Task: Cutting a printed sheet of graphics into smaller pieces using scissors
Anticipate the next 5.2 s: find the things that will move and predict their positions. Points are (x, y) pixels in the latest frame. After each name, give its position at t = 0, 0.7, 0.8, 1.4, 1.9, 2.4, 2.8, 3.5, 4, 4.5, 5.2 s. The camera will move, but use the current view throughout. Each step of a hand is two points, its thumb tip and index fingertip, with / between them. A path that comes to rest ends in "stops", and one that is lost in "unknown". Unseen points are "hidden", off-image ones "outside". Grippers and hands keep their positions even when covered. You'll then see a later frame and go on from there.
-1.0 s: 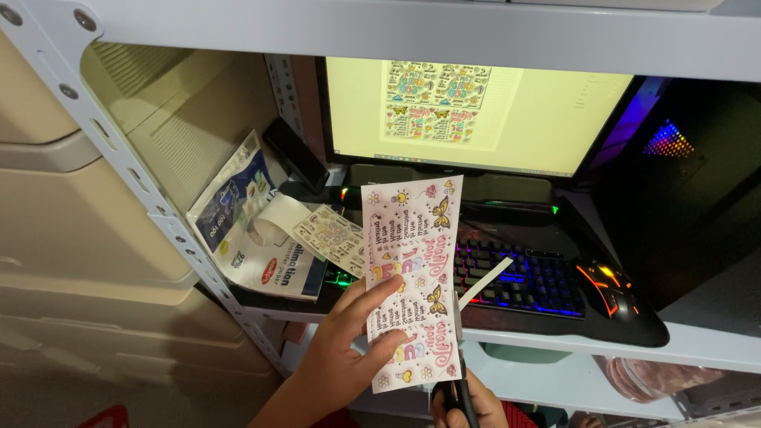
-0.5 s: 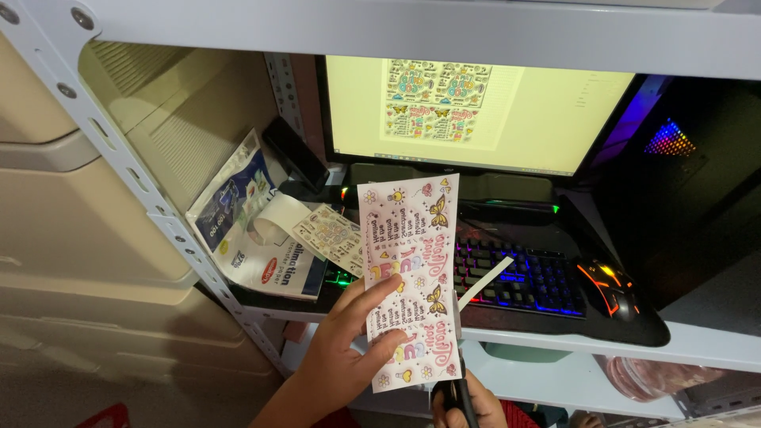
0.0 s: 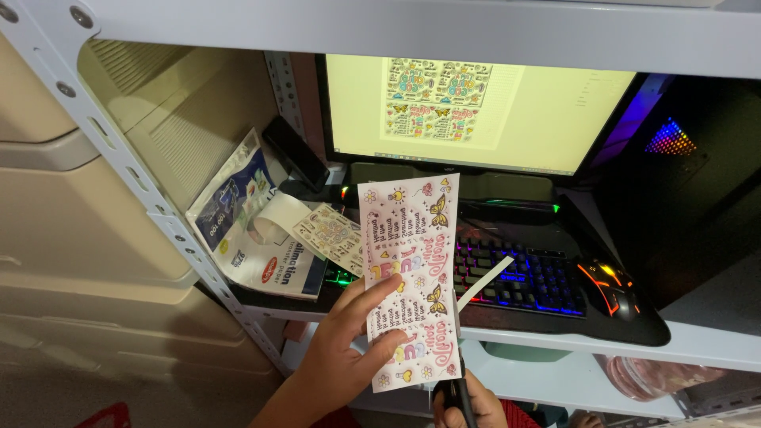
pink printed sheet with butterfly graphics: (411, 282) (419, 294) (419, 294) (413, 306) (415, 316) (414, 317) (418, 323) (413, 328) (420, 344) (418, 345) (424, 358)
black-handled scissors: (459, 363) (465, 357) (465, 357) (461, 357) (462, 355) (461, 355) (463, 355) (462, 356) (467, 354) (465, 354) (470, 350)
left hand: (398, 334)/(399, 281) (405, 344)/(407, 290) (406, 344)/(407, 290) (403, 342)/(409, 287) (406, 346)/(410, 291) (406, 347)/(409, 290) (407, 353)/(412, 296) (416, 364)/(411, 288) (408, 346)/(415, 295) (407, 347)/(413, 297) (414, 361)/(419, 311)
right hand: (447, 408)/(436, 356) (443, 404)/(439, 355) (442, 402)/(438, 354) (442, 406)/(438, 357) (434, 401)/(442, 352) (430, 388)/(442, 347) (438, 394)/(441, 351) (426, 397)/(432, 347) (434, 398)/(444, 345) (432, 401)/(439, 346) (410, 405)/(440, 335)

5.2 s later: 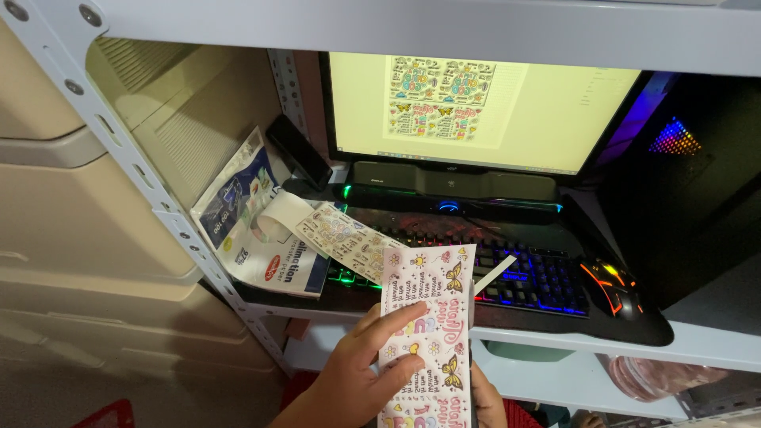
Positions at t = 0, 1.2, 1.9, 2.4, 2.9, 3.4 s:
pink printed sheet with butterfly graphics: (426, 354) (422, 368) (425, 378) (424, 381) (390, 330) (304, 277)
black-handled scissors: (472, 347) (469, 347) (473, 344) (472, 340) (442, 310) (394, 218)
left hand: (416, 358)/(421, 308) (418, 356)/(424, 302) (417, 366)/(426, 309) (415, 371)/(425, 314) (383, 326)/(379, 270) (302, 274)/(283, 239)
right hand: (412, 401)/(442, 332) (432, 392)/(443, 339) (437, 387)/(442, 337) (439, 385)/(443, 330) (430, 338)/(429, 324) (416, 234)/(402, 208)

